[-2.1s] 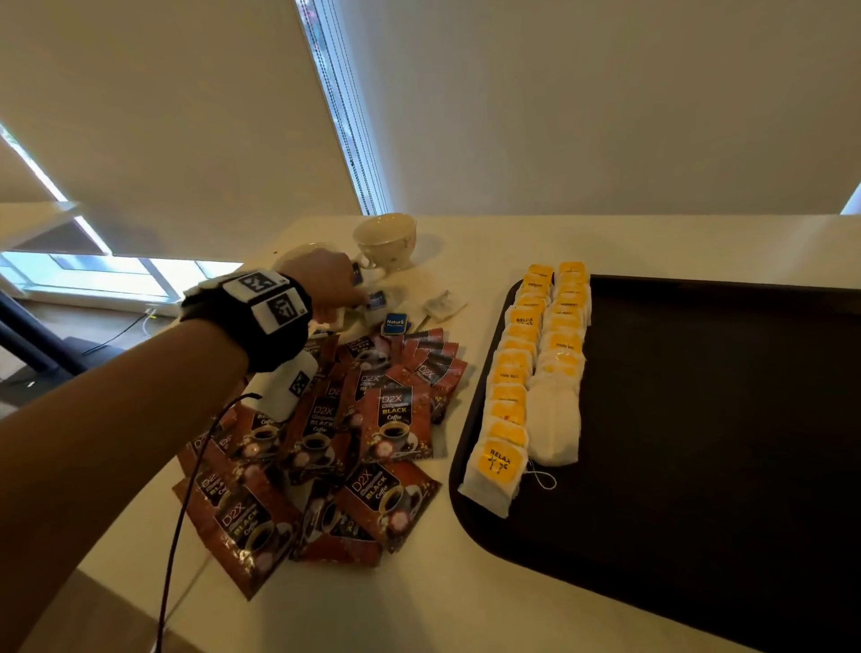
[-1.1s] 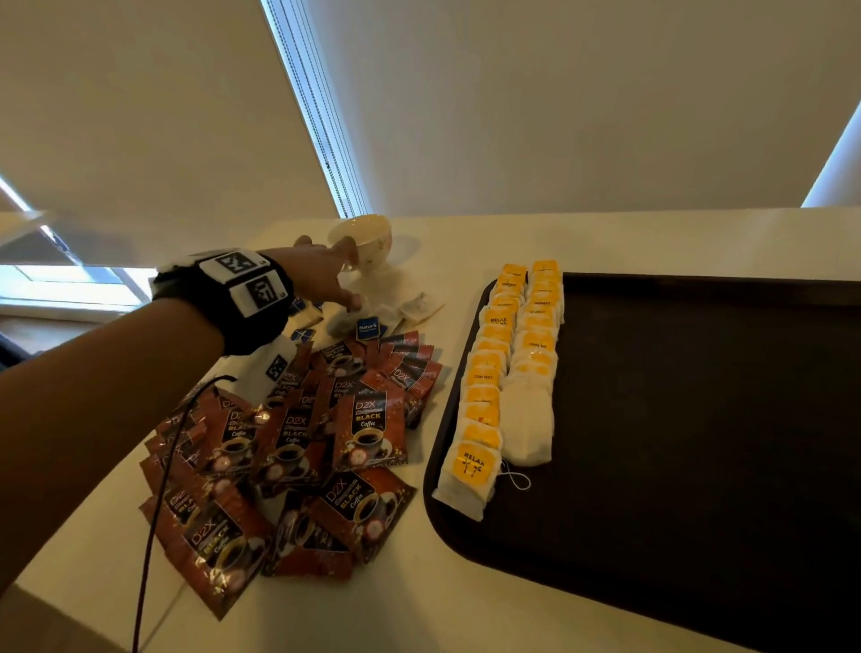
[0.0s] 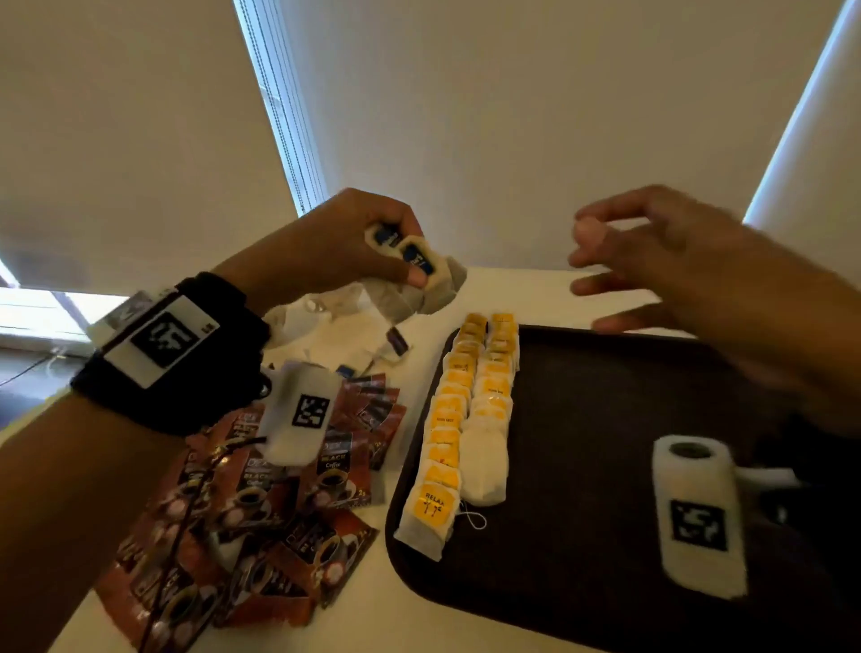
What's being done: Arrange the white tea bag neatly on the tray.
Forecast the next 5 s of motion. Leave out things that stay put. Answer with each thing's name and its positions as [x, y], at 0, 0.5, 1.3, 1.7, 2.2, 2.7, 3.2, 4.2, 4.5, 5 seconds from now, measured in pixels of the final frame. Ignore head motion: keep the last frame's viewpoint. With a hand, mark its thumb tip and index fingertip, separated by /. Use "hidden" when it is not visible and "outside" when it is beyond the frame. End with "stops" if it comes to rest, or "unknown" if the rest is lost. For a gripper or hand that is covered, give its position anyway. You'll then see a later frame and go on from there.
white tea bag with blue tag: [385, 245] [603, 264] [640, 308] [592, 258] [481, 506] [483, 484] [491, 491] [495, 466] stops
white tea bag with blue tag: hidden [603, 350] [648, 386] [688, 355] [702, 350] [698, 351] [676, 362] [634, 363] [667, 372] [677, 352]
white tea bag with blue tag: hidden hidden hidden hidden hidden hidden hidden hidden [730, 332] [747, 310]
bunch of white tea bags with blue tags: [417, 276] [653, 315] [713, 389] [754, 362] [764, 358] [764, 360] [737, 369] [757, 355] [779, 373] [787, 360]
left hand: [428, 278]/[425, 260] [649, 302]/[653, 270] [623, 299]/[640, 265] [569, 230]/[592, 227] [494, 486]/[500, 481] [494, 464]/[500, 437] [502, 510]/[516, 487] [624, 346]/[607, 349] [671, 352]/[645, 344] [681, 442]/[694, 410]
right hand: [580, 225]/[555, 220] [623, 310]/[585, 312] [671, 390]/[641, 357] [710, 341]/[683, 327] [717, 339]/[699, 327] [719, 342]/[698, 330] [694, 351]/[672, 341] [715, 327]/[701, 333] [719, 379]/[692, 344] [715, 333]/[707, 328]

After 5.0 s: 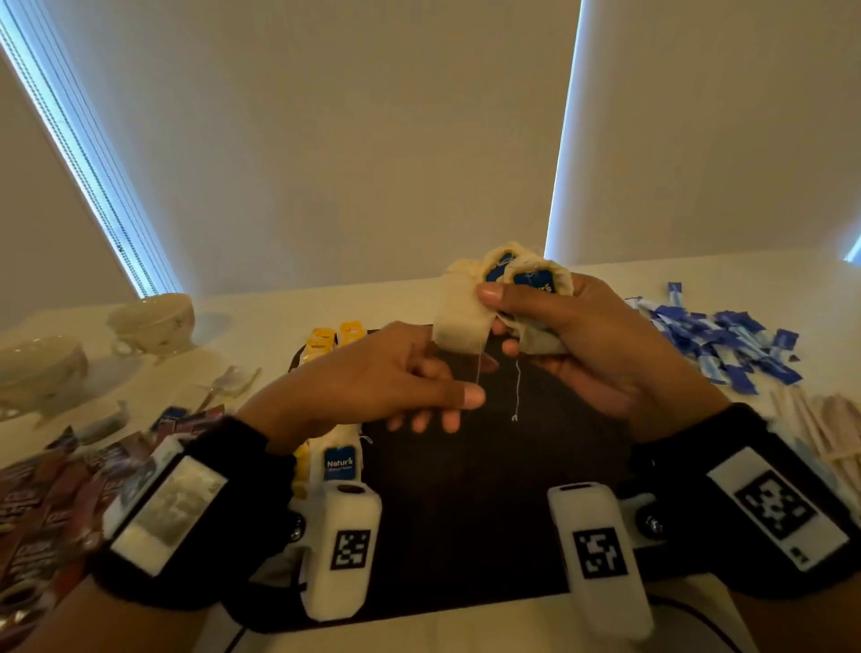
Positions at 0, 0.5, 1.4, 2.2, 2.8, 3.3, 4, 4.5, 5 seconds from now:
white tea bag with blue tag: [461, 310] [460, 256] [427, 306] [417, 323] [430, 293] [419, 283] [406, 278] [405, 281] [414, 278]
white tea bag with blue tag: [502, 264] [501, 197] [445, 243] [450, 244] [454, 245] [458, 234] [448, 237] [444, 239] [451, 227]
bunch of white tea bags with blue tags: [535, 299] [548, 234] [496, 269] [482, 297] [491, 277] [493, 265] [487, 269] [486, 269] [490, 260]
left hand: [483, 390]/[495, 363] [469, 390]/[498, 373] [417, 280]/[439, 289] [435, 267]/[438, 253] [416, 234]/[454, 258] [423, 266]/[424, 222] [394, 241]/[396, 232] [394, 245]/[396, 234] [398, 232]/[397, 224]
right hand: [483, 287]/[480, 285] [480, 228]/[478, 226] [442, 279]/[424, 282] [426, 320]/[423, 311] [439, 284]/[435, 281] [437, 268]/[442, 259] [429, 272]/[425, 265] [427, 279]/[427, 269] [430, 264]/[436, 258]

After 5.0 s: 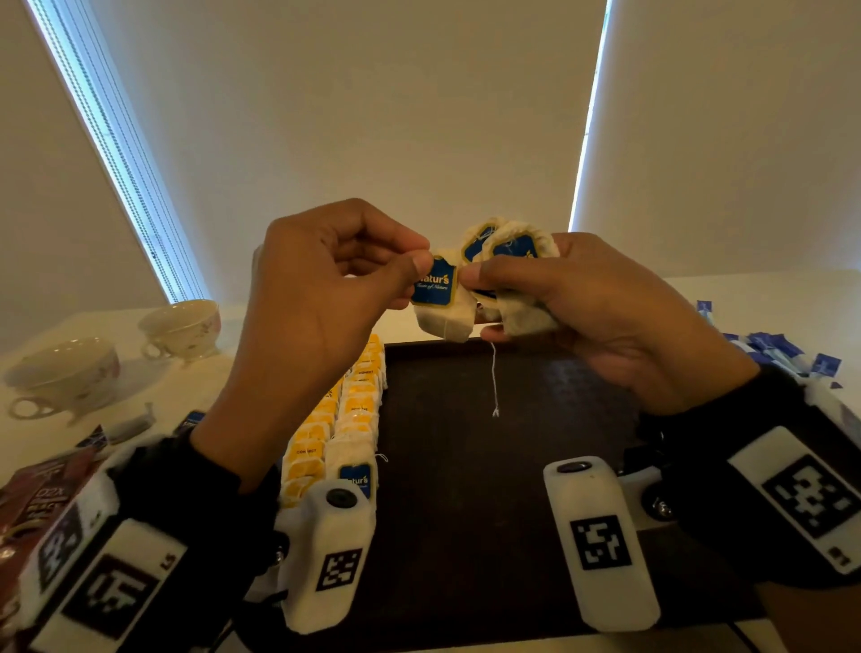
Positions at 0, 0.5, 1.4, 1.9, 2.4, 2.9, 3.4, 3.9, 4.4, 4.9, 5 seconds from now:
white tea bag with blue tag: [441, 294] [444, 294] [445, 329] [379, 509] [346, 535] [353, 551] [348, 529] stops
white tea bag with blue tag: [479, 242] [484, 240] [471, 264] [558, 201] [562, 197] [527, 219] [455, 297] [431, 329] [405, 357] [336, 546] [332, 550]
bunch of white tea bags with blue tags: [518, 276] [523, 273] [514, 296] [600, 232] [607, 230] [569, 248] [507, 315] [496, 325] [497, 326] [504, 309] [505, 307]
left hand: [426, 246]/[425, 239] [428, 246]/[427, 237] [444, 289]/[441, 288] [401, 476]/[386, 468] [363, 496]/[350, 486] [368, 553]/[379, 528] [419, 284]/[413, 280] [422, 309]/[424, 315] [379, 338]/[388, 336] [343, 518]/[352, 514] [343, 524]/[355, 516]
right hand: [457, 279]/[463, 273] [462, 271]/[464, 266] [461, 307]/[451, 300] [541, 218]/[520, 229] [544, 213]/[523, 225] [510, 228]/[497, 250] [458, 317]/[441, 311] [451, 328]/[434, 330] [458, 335]/[443, 329] [464, 310]/[457, 305] [462, 308]/[455, 303]

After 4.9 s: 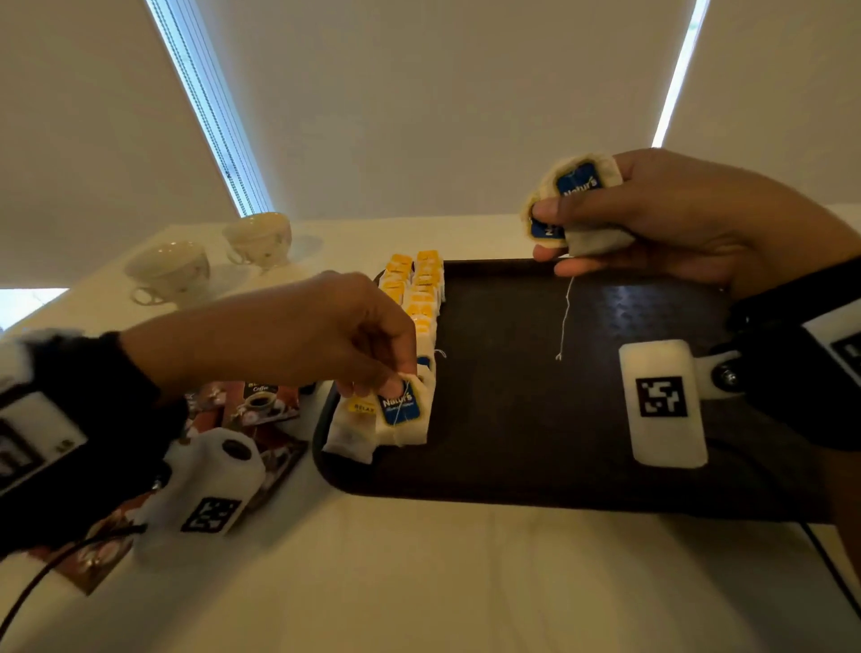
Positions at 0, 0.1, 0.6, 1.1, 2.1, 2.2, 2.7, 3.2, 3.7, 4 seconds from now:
white tea bag with blue tag: [402, 411] [398, 418] [404, 428] [402, 423] [401, 400] [401, 403] [411, 389] stops
bunch of white tea bags with blue tags: [579, 206] [579, 205] [585, 202] [580, 204] [506, 418] [502, 438] [520, 463] [497, 478] [502, 480] [506, 484]
left hand: [408, 390]/[417, 387] [407, 399]/[417, 393] [413, 403]/[420, 402] [426, 413]/[431, 384] [417, 413]/[439, 380] [417, 414]/[439, 385] [420, 400]/[437, 378] [358, 449]/[384, 413] [374, 413]/[395, 395] [376, 415]/[389, 391]
right hand: [535, 205]/[528, 203] [533, 203]/[526, 201] [541, 196]/[534, 194] [539, 199]/[532, 198] [478, 431]/[466, 427] [471, 452]/[469, 448] [492, 482]/[483, 474] [462, 493]/[457, 489] [468, 496]/[462, 492] [467, 501]/[462, 494]

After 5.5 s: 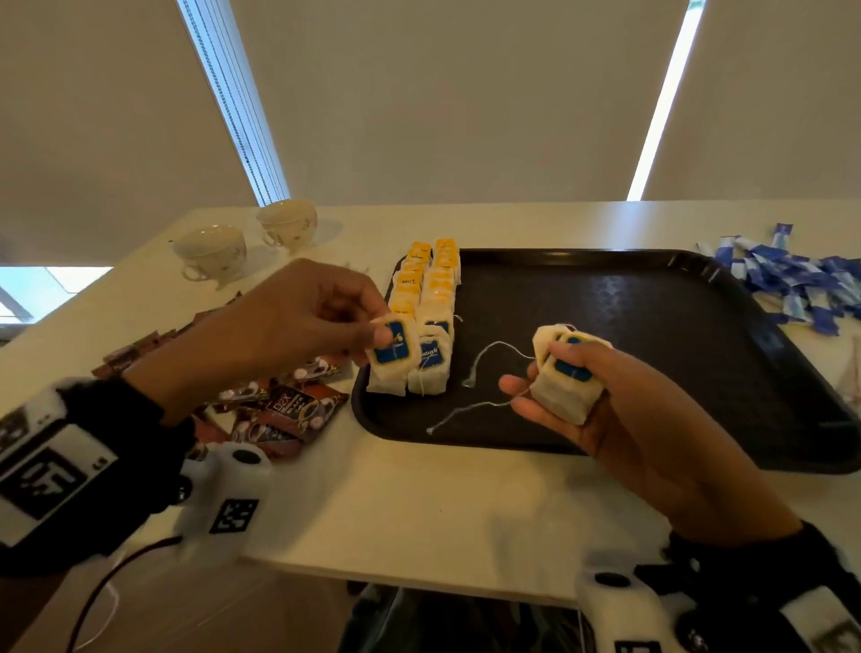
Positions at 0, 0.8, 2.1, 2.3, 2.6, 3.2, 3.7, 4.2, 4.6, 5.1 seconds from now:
white tea bag with blue tag: [391, 350] [383, 391] [388, 376] [386, 372] [392, 387] [386, 387] stops
white tea bag with blue tag: hidden [533, 373] [514, 393] [513, 391] [514, 390] [467, 405] [420, 370] [424, 377] [430, 385] [430, 387]
bunch of white tea bags with blue tags: [568, 373] [564, 387] [550, 404] [548, 402] [554, 398] [505, 410] hidden hidden hidden hidden
white tea bag with blue tag: hidden hidden hidden hidden hidden hidden [513, 371] [530, 381] [530, 380] [519, 382]
left hand: [402, 334]/[395, 329] [388, 377]/[389, 372] [400, 380]/[418, 340] [390, 364]/[399, 335] [397, 393]/[407, 376] [486, 386]/[491, 370] [432, 353]/[432, 346] [442, 366]/[439, 352] [444, 369]/[445, 360] [439, 384]/[446, 376]
right hand: [546, 345]/[539, 338] [546, 385]/[532, 362] [538, 399]/[523, 381] [535, 398]/[523, 378] [539, 399]/[524, 378] [488, 404]/[480, 383] [521, 379]/[515, 369] [543, 390]/[532, 381] [548, 391]/[529, 376] [528, 389]/[519, 380]

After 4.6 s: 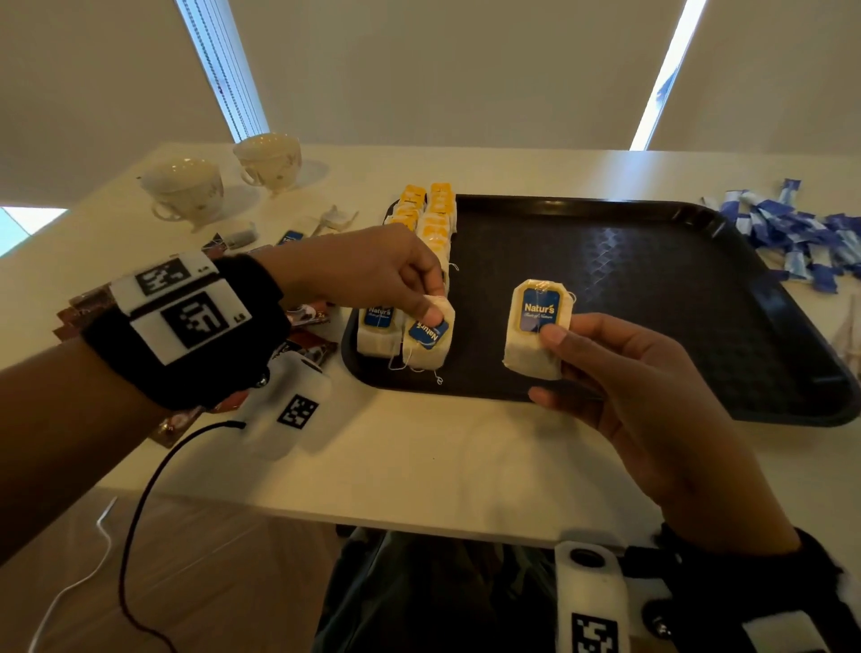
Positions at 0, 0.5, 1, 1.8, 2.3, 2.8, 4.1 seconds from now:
white tea bag with blue tag: [537, 329] [523, 332] [497, 341] [382, 332] [394, 341] [381, 334] [381, 334]
left hand: [443, 318]/[443, 309] [436, 333]/[445, 326] [487, 270]/[478, 281] [387, 318]/[387, 307] [388, 368]/[393, 350] [255, 189]/[258, 192] [307, 237]/[291, 237]
right hand: [557, 339]/[534, 325] [533, 338]/[523, 329] [508, 345]/[505, 335] [521, 373]/[509, 354] [535, 383]/[519, 361] [570, 426]/[533, 380] [576, 386]/[535, 361]

